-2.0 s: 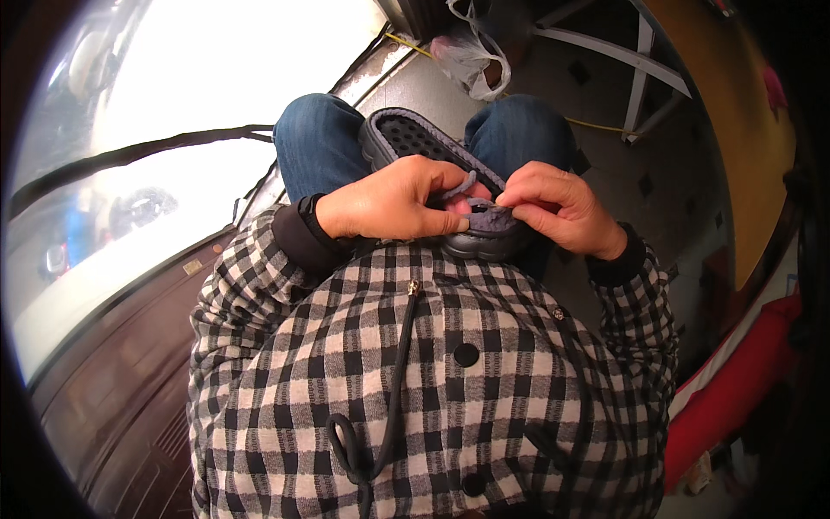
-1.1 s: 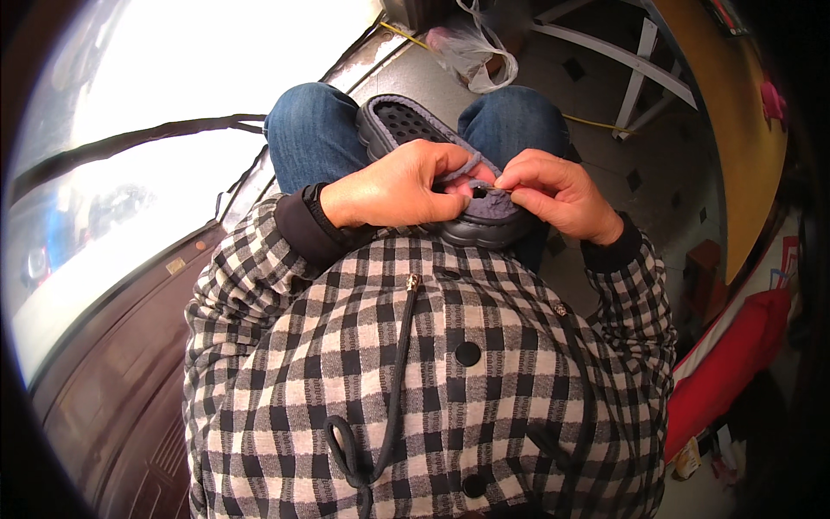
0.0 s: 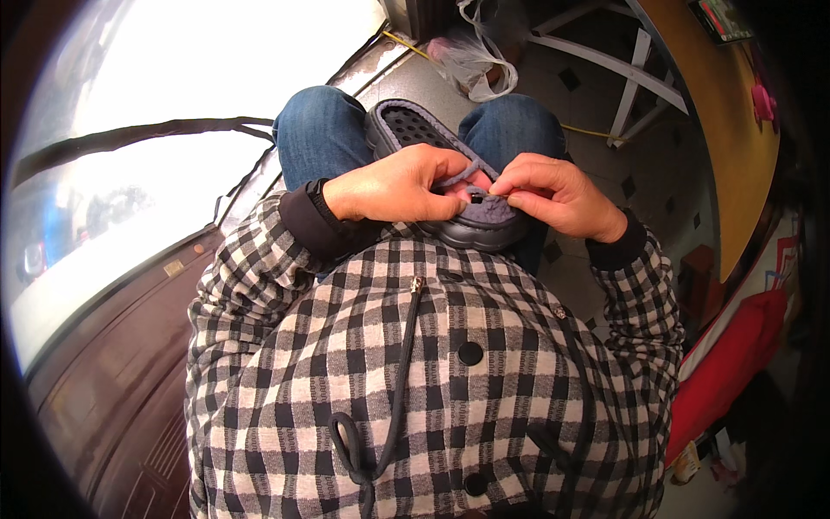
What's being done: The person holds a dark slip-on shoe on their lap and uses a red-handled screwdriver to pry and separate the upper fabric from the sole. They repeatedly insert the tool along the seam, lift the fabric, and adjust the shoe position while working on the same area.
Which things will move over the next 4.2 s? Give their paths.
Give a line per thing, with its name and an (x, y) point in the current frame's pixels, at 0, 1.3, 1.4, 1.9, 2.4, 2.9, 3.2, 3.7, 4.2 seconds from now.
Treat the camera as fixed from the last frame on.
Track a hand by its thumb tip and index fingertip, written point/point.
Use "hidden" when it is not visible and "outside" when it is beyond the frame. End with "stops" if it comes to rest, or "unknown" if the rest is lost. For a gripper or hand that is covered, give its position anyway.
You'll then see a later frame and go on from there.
dark slip-on shoe with gray fabric trim: (447, 163) (433, 169) (435, 169) (429, 171) (427, 171) (424, 170) stops
red-handled screwdriver-like tool: (495, 196) (477, 204) (476, 201) (472, 214) (471, 215) (537, 197) (536, 210) (493, 224) (499, 237)
left hand: (464, 204)/(482, 191) (453, 197)/(451, 195) (448, 195)/(444, 198) (450, 192)/(447, 195) (455, 191)/(446, 195) (452, 190)/(449, 193) (452, 190)/(438, 197) (445, 195)/(449, 191) (441, 190)/(443, 193)
right hand: (512, 201)/(496, 196) (500, 207)/(481, 198) (499, 204)/(482, 196) (499, 209)/(484, 205) (501, 212)/(483, 209) (500, 217)/(493, 217) (482, 236)/(481, 230) (524, 259)/(491, 223) (502, 265)/(482, 242)

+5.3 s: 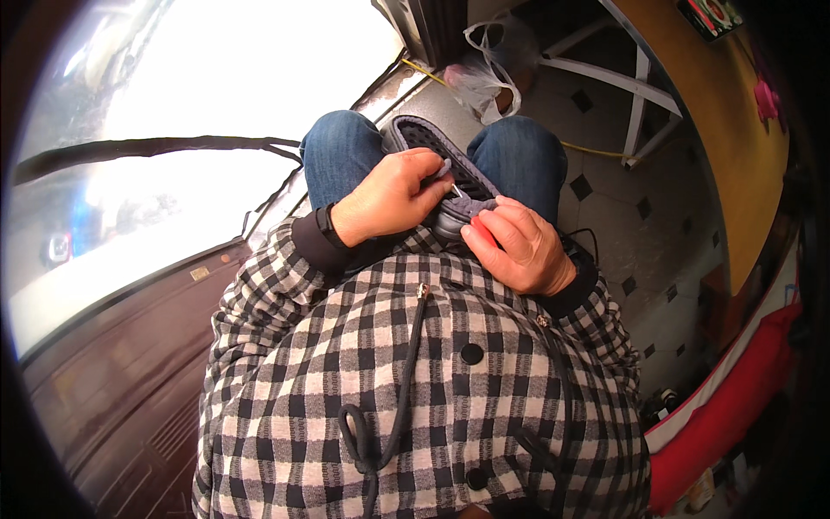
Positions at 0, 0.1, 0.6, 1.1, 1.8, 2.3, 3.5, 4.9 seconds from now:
dark slip-on shoe with gray fabric trim: (451, 176) (454, 176) (462, 176) (467, 172) (478, 163) (473, 168) (484, 147) (466, 154)
red-handled screwdriver-like tool: (485, 231) (488, 229) (550, 219) (551, 171) (568, 195) (569, 191) (520, 175) (501, 185)
left hand: (449, 185)/(437, 178) (449, 187)/(437, 181) (464, 191)/(459, 185) (472, 192)/(466, 187) (472, 187)/(467, 183) (471, 185)/(465, 181) (474, 141)/(469, 146) (451, 151)/(460, 139)
right hand: (482, 241)/(471, 228) (486, 236)/(476, 220) (519, 220)/(510, 206) (535, 181)/(522, 184) (536, 208)/(525, 198) (549, 202)/(537, 195) (519, 188)/(509, 171) (501, 198)/(489, 184)

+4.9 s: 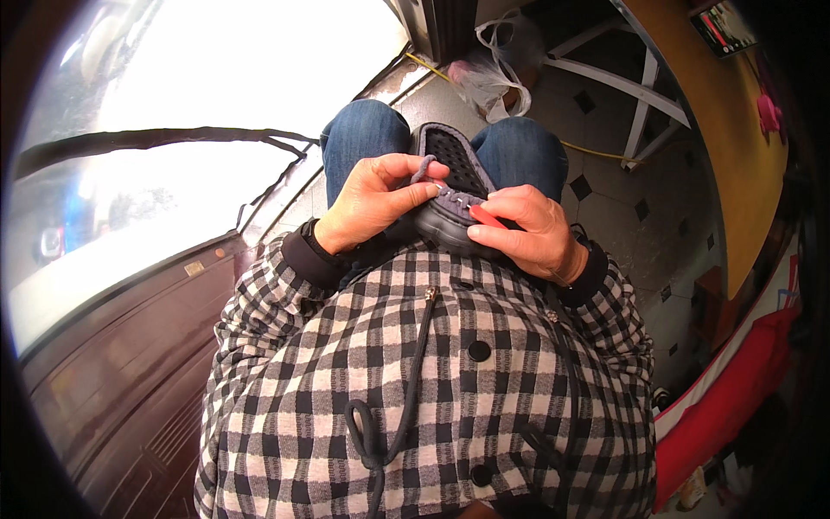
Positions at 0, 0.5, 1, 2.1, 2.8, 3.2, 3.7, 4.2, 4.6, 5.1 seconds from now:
dark slip-on shoe with gray fabric trim: (455, 187) (449, 201) (441, 202) (442, 206) (449, 195) (461, 183) (460, 177) (455, 176) (454, 178) (460, 182)
red-handled screwdriver-like tool: (494, 223) (500, 237) (503, 234) (522, 219) (497, 191) (513, 181) (477, 183) (483, 183) (471, 192) (495, 201)
left hand: (438, 183)/(449, 167) (436, 201)/(452, 187) (438, 209)/(453, 197) (438, 240)/(453, 227) (434, 199)/(448, 200) (449, 187)/(456, 188) (448, 151)/(470, 162) (415, 179)/(438, 201) (415, 169)/(441, 174) (452, 163)/(465, 187)
right hand: (494, 236)/(481, 224) (495, 251)/(482, 241) (508, 253)/(491, 244) (524, 235)/(507, 226) (482, 205)/(468, 184) (571, 202)/(603, 120) (500, 193)/(485, 176) (483, 189)/(471, 165) (483, 204)/(459, 180) (510, 210)/(480, 197)

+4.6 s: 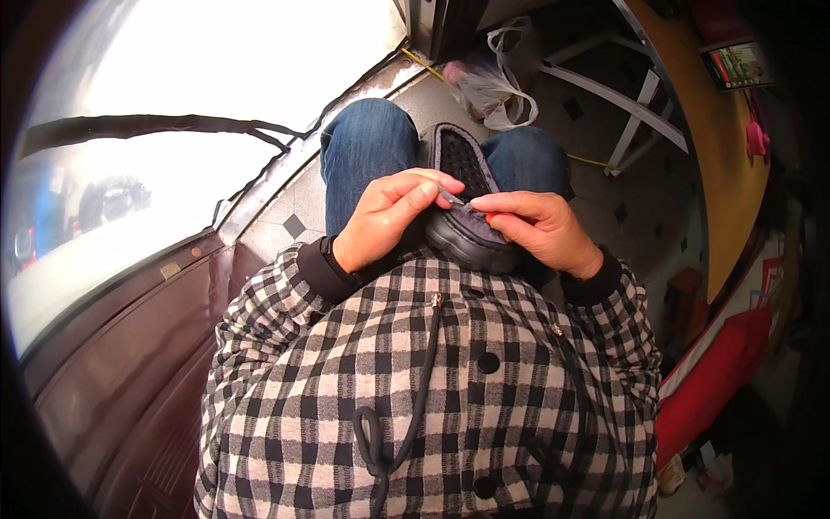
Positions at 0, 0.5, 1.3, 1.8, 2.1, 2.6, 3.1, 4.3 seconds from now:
dark slip-on shoe with gray fabric trim: (468, 197) (474, 202) (473, 206) (464, 185) (466, 160) (455, 175) (459, 189) (459, 198)
red-handled screwdriver-like tool: (482, 211) (505, 221) (503, 211) (502, 204) (532, 185) (524, 207) (526, 228) (526, 236)
left hand: (434, 187)/(456, 192) (471, 186)/(478, 207) (475, 198)/(479, 216) (463, 170)/(466, 177) (465, 148)/(473, 154) (462, 178)/(463, 179) (466, 197)/(465, 192) (463, 188)/(463, 189)
right hand: (493, 223)/(473, 200) (517, 230)/(492, 217) (538, 235)/(518, 234) (510, 218)/(498, 201) (528, 189)/(514, 167) (518, 215)/(505, 188) (519, 232)/(507, 204) (516, 240)/(505, 214)

